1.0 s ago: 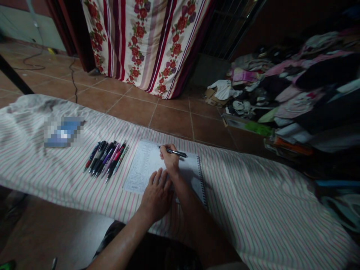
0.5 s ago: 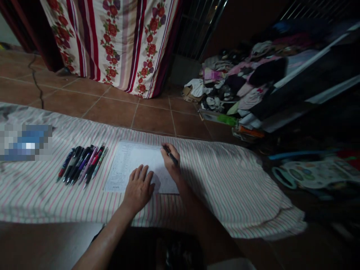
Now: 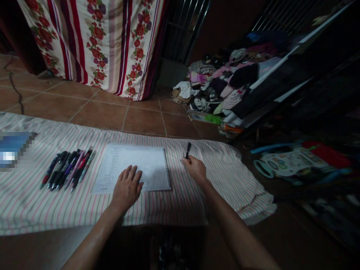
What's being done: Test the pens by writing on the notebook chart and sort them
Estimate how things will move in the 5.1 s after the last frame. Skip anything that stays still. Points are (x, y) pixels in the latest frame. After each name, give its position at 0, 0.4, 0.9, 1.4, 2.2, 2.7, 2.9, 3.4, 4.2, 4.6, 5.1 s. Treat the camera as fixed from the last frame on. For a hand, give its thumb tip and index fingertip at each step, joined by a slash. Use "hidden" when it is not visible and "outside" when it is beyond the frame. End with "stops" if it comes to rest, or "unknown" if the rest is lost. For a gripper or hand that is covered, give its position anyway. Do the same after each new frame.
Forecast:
black pen with silver trim: (187, 153) (186, 162) (184, 162) (183, 162) (176, 161) stops
clear-barreled black pen: (57, 168) (57, 168) (57, 168) (57, 168) (57, 168) (57, 168) (57, 168) (57, 168) (54, 162) (60, 158) (98, 167)
left hand: (141, 182)/(141, 173) (141, 182)/(142, 173) (141, 182)/(141, 173) (139, 182)/(141, 173) (113, 177)/(115, 171) (64, 174)/(69, 169) (56, 175)/(60, 169) (59, 177)/(57, 172) (53, 174)/(53, 171) (63, 168)/(62, 166) (107, 169)/(103, 172)
right hand: (184, 159)/(185, 162) (183, 166)/(187, 171) (182, 167)/(186, 171) (180, 166)/(185, 174) (155, 159)/(159, 162) (115, 180)/(118, 188) (114, 184)/(117, 191) (117, 185)/(119, 193) (124, 184)/(124, 191) (128, 182)/(129, 189) (132, 180)/(132, 188)

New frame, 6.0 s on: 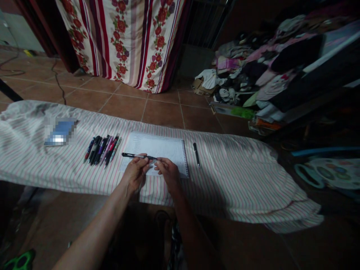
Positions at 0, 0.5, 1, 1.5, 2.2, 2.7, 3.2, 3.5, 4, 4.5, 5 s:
clear-barreled black pen: (139, 156) (149, 157) (154, 159) (153, 162) (155, 163) stops
black pen grip sleeve: (152, 158) (159, 158) (163, 158) (161, 160) stops
left hand: (148, 160)/(145, 155) (153, 159)/(154, 156) (146, 155)/(149, 158) (154, 165)/(156, 161) stops
right hand: (157, 162)/(157, 160) (164, 159)/(163, 159) (170, 158)/(169, 156) (167, 158)/(165, 156) (167, 158)/(164, 160) (167, 158)/(165, 157) (168, 157)/(166, 160) stops

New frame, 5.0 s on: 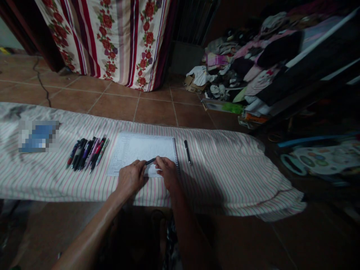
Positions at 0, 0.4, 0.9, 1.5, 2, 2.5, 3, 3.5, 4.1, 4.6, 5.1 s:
left hand: (145, 167)/(146, 164) (145, 167)/(146, 166) (145, 168)/(146, 165) (145, 167)/(146, 165) (145, 168)/(147, 167) (145, 169)/(146, 167) (146, 169)/(148, 166) (148, 172)/(149, 169) (147, 171)/(147, 170) (146, 167)/(146, 165) (146, 164)/(148, 157)
right hand: (157, 156)/(156, 161) (157, 158)/(156, 162) (157, 157)/(155, 161) (158, 157)/(155, 159) (157, 159)/(156, 161) (157, 158)/(156, 163) (160, 157)/(158, 161) (160, 161)/(159, 162) (158, 158)/(156, 159) (158, 154)/(156, 154) (158, 152)/(157, 153)

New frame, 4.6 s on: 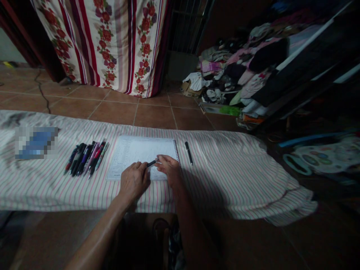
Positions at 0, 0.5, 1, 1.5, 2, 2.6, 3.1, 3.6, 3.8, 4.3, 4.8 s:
clear-barreled black pen: (143, 167) (143, 164) (141, 160) stops
small pen tip cone: hidden (158, 158) (159, 157) (161, 156) (161, 156) (163, 156) (164, 157) (165, 154) (166, 153) (167, 154) hidden
left hand: (147, 169)/(147, 168) (148, 166)/(149, 160) (146, 163)/(148, 159) stops
right hand: (159, 156)/(158, 156) (159, 154)/(158, 155) (160, 154)/(160, 155) (163, 155)/(162, 154) (164, 155)/(161, 155) (165, 156)/(162, 156) (167, 157)/(164, 156) (168, 155)/(166, 154) (168, 155)/(166, 154) (167, 156)/(166, 152) (157, 160)/(154, 157)

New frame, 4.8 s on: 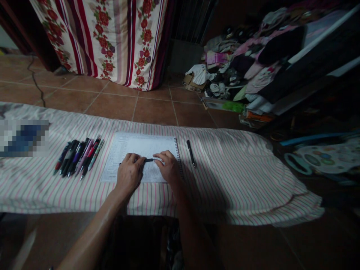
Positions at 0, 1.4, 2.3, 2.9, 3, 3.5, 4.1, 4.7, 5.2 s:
clear-barreled black pen: (138, 160) (137, 161) (138, 160) (138, 160) (138, 160) (136, 161) (128, 161) (121, 161) (123, 161)
black pen grip sleeve: (149, 160) (157, 158) (170, 151) stops
left hand: (143, 163)/(147, 159) (141, 163)/(145, 160) (141, 163)/(144, 159) (141, 162)/(145, 159) (142, 162)/(145, 159) (139, 162)/(144, 158) (132, 163)/(137, 160) (124, 163)/(129, 160) (125, 164)/(130, 160)
right hand: (156, 160)/(153, 156) (160, 159)/(157, 156) (173, 154)/(174, 153) (157, 159)/(156, 154) (156, 160)/(154, 157) (159, 158)/(157, 158) (162, 158)/(159, 158) (163, 158)/(161, 158) (160, 158)/(157, 157)

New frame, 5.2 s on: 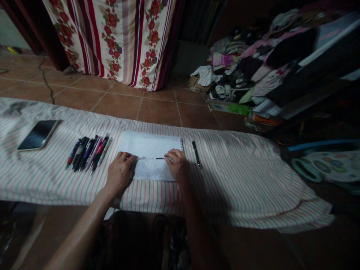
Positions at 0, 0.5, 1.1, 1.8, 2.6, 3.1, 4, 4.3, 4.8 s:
clear-barreled black pen: (130, 159) (133, 160) (137, 159) (141, 163) (144, 164) (145, 165) (148, 164) stops
left hand: (133, 162)/(137, 159) (135, 162)/(139, 159) (139, 164)/(143, 158) (142, 165)/(144, 161) (146, 165)/(147, 159) (146, 165)/(147, 161) (149, 165)/(151, 164) (149, 165)/(150, 169) (148, 165)/(149, 167)
right hand: (166, 158)/(164, 157) (164, 159)/(162, 157) (162, 157)/(159, 155) (153, 160)/(150, 160) (152, 156)/(154, 162) (152, 157)/(153, 161) (156, 154)/(158, 164) (156, 159)/(155, 163) (154, 161)/(153, 159)

